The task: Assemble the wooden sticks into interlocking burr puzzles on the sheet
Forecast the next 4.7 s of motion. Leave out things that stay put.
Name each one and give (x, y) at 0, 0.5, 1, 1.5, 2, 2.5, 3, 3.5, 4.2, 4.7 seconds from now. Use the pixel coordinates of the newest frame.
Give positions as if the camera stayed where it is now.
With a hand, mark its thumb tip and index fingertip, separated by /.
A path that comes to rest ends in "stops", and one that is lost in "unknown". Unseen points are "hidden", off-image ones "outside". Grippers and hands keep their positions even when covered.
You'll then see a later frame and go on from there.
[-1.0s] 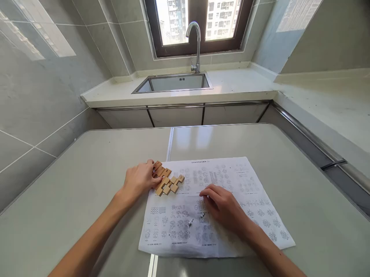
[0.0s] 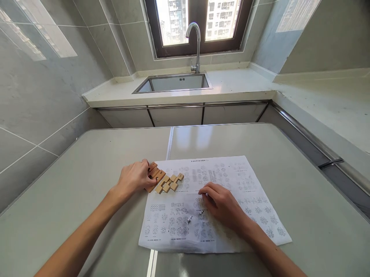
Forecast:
dark flat wooden piece with cross notch: (152, 167) (157, 162) (216, 172) (210, 182) (204, 180) (196, 176) (200, 187) (199, 189) (208, 186) (210, 187)
dark flat slotted wooden piece: (158, 178) (164, 175) (229, 186) (224, 193) (222, 184) (216, 182) (216, 184) (211, 195) (222, 191) (225, 189)
dark flat C-shaped wooden piece: (154, 172) (160, 169) (222, 179) (218, 183) hidden hidden hidden hidden hidden hidden
left hand: (154, 180)/(149, 172) (159, 177)/(153, 168) (218, 197)/(218, 181) (211, 185)/(211, 191) (211, 186)/(210, 192) (196, 179)/(196, 188) (197, 183)/(193, 191) (197, 184)/(197, 191) (201, 183)/(194, 191) (206, 188)/(203, 195)
right hand: (206, 195)/(200, 197) (201, 196)/(197, 193) (215, 177)/(206, 181) (211, 177)/(201, 182) (208, 178)/(212, 189) (215, 171)/(214, 180) (216, 171)/(221, 188) (206, 183)/(209, 194) (222, 170)/(214, 180) (227, 170)/(215, 179)

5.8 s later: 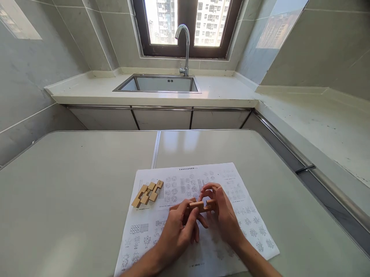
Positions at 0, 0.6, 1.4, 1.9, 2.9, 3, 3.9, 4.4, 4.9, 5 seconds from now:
dark flat wooden piece with cross notch: (201, 206) (195, 200) (204, 198) (202, 196) (200, 194) (200, 193) (178, 175) (180, 178) (189, 187) (190, 188)
dark flat slotted wooden piece: (214, 205) (204, 196) (195, 199) (195, 197) (194, 197) (194, 197) (173, 181) (175, 182) (186, 190) (187, 190)
dark flat C-shaped wooden piece: hidden hidden hidden (189, 222) (189, 224) (188, 224) (185, 205) (194, 198) (211, 177) (209, 179)
left hand: (201, 208)/(202, 214) (192, 200)/(196, 207) (197, 204)/(198, 217) (194, 202)/(200, 210) (192, 201)/(194, 208) (192, 201)/(194, 208) (170, 184)/(172, 191) (172, 185)/(174, 192) (182, 197)/(184, 199) (183, 197)/(185, 200)
right hand: (219, 186)/(203, 192) (208, 193)/(193, 186) (197, 206)/(185, 206) (202, 201)/(197, 213) (202, 199)/(196, 209) (202, 199)/(197, 210) (194, 206)/(189, 193) (197, 200)/(193, 201) (217, 182)/(214, 179) (215, 185)/(212, 179)

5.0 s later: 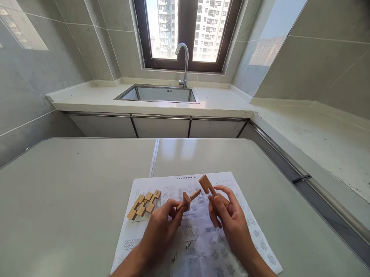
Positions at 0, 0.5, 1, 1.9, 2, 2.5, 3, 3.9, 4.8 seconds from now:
dark flat wooden piece with cross notch: (190, 199) (194, 205) (193, 205) (193, 202) (193, 201) (195, 199) (223, 180) (225, 177) (227, 177)
dark flat slotted wooden piece: (186, 201) hidden hidden (192, 205) (192, 203) (198, 197) (221, 180) (226, 179) (227, 178)
dark flat C-shaped wooden piece: (209, 189) (195, 205) (194, 204) (190, 204) (191, 202) (194, 196) (220, 178) (224, 176) (226, 175)
left hand: (183, 209)/(185, 211) (187, 215)/(187, 223) (187, 215)/(188, 220) (185, 214)/(189, 218) (184, 215)/(188, 220) (183, 212)/(186, 215) (178, 212)/(168, 222) (180, 214)/(158, 223) (177, 224)/(153, 225)
right hand: (215, 195)/(212, 189) (202, 211)/(209, 219) (199, 211)/(207, 219) (198, 207)/(204, 217) (199, 206)/(205, 216) (203, 199)/(194, 209) (223, 187)/(221, 185) (229, 182)/(228, 178) (203, 208)/(225, 213)

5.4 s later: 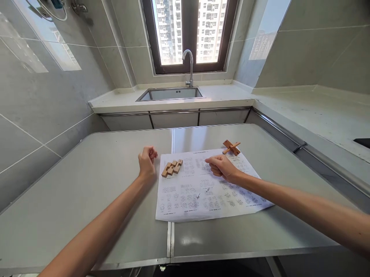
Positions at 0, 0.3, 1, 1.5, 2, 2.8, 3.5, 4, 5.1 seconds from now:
light notched wooden stick: (166, 169) (167, 168) (172, 166) (185, 168) (187, 171) (191, 176) (191, 169) stops
light notched wooden stick: (172, 167) (173, 167) (176, 166) (189, 166) (191, 168) (196, 171) stops
light notched wooden stick: (178, 165) (178, 167) (179, 164) (192, 166) (206, 179) (207, 179) (204, 156) (204, 164) (197, 163)
left hand: (154, 146)/(149, 156) (174, 167)/(170, 156) (184, 175)/(183, 160) (200, 177)/(197, 162) (216, 188)/(212, 173) (197, 187)/(197, 167) (198, 175)/(194, 157) stops
right hand: (203, 161)/(220, 163) (204, 170)/(219, 169) (213, 175)/(226, 181) (214, 174)/(225, 179) (210, 172)/(220, 175) (211, 186)/(204, 163) (201, 156)/(200, 152) (201, 161)/(199, 159) (200, 158)/(195, 164)

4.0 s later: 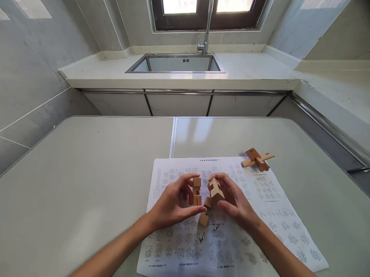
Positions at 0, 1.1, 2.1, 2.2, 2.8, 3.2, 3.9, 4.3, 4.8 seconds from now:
light notched wooden stick: (197, 192) (197, 192) (197, 192) (197, 192) (197, 197) (197, 198) (198, 198) (187, 181) (184, 178)
light notched wooden stick: (216, 190) (204, 181) (197, 189) (198, 189) (197, 189) (197, 191) (198, 190) (187, 177) (184, 175)
left hand: (205, 211)/(200, 178) (206, 209)/(199, 178) (205, 208)/(200, 180) (205, 209)/(200, 180) (208, 217)/(200, 185) (207, 219)/(200, 187) (206, 218)/(201, 186) (198, 195)/(190, 172) (194, 188)/(187, 169)
right hand: (217, 202)/(210, 184) (213, 185)/(203, 186) (207, 191)/(201, 185) (206, 191)/(202, 186) (204, 193)/(203, 188) (206, 194)/(204, 190) (206, 193)/(204, 190) (205, 199)/(204, 194) (200, 227)/(195, 194)

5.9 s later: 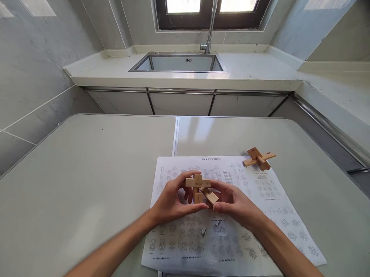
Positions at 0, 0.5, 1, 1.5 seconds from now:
light notched wooden stick: (198, 189) (204, 203) (205, 205) (202, 203)
light notched wooden stick: (210, 196) (210, 204) (208, 205) (205, 203)
light notched wooden stick: (198, 183) (206, 196) (207, 198) (203, 197)
left hand: (208, 209)/(202, 176) (209, 224)/(212, 188) (212, 227)/(213, 192) (211, 228)/(210, 187)
right hand: (212, 207)/(196, 182) (213, 210)/(199, 191) (211, 209)/(204, 190) (210, 201)/(209, 209)

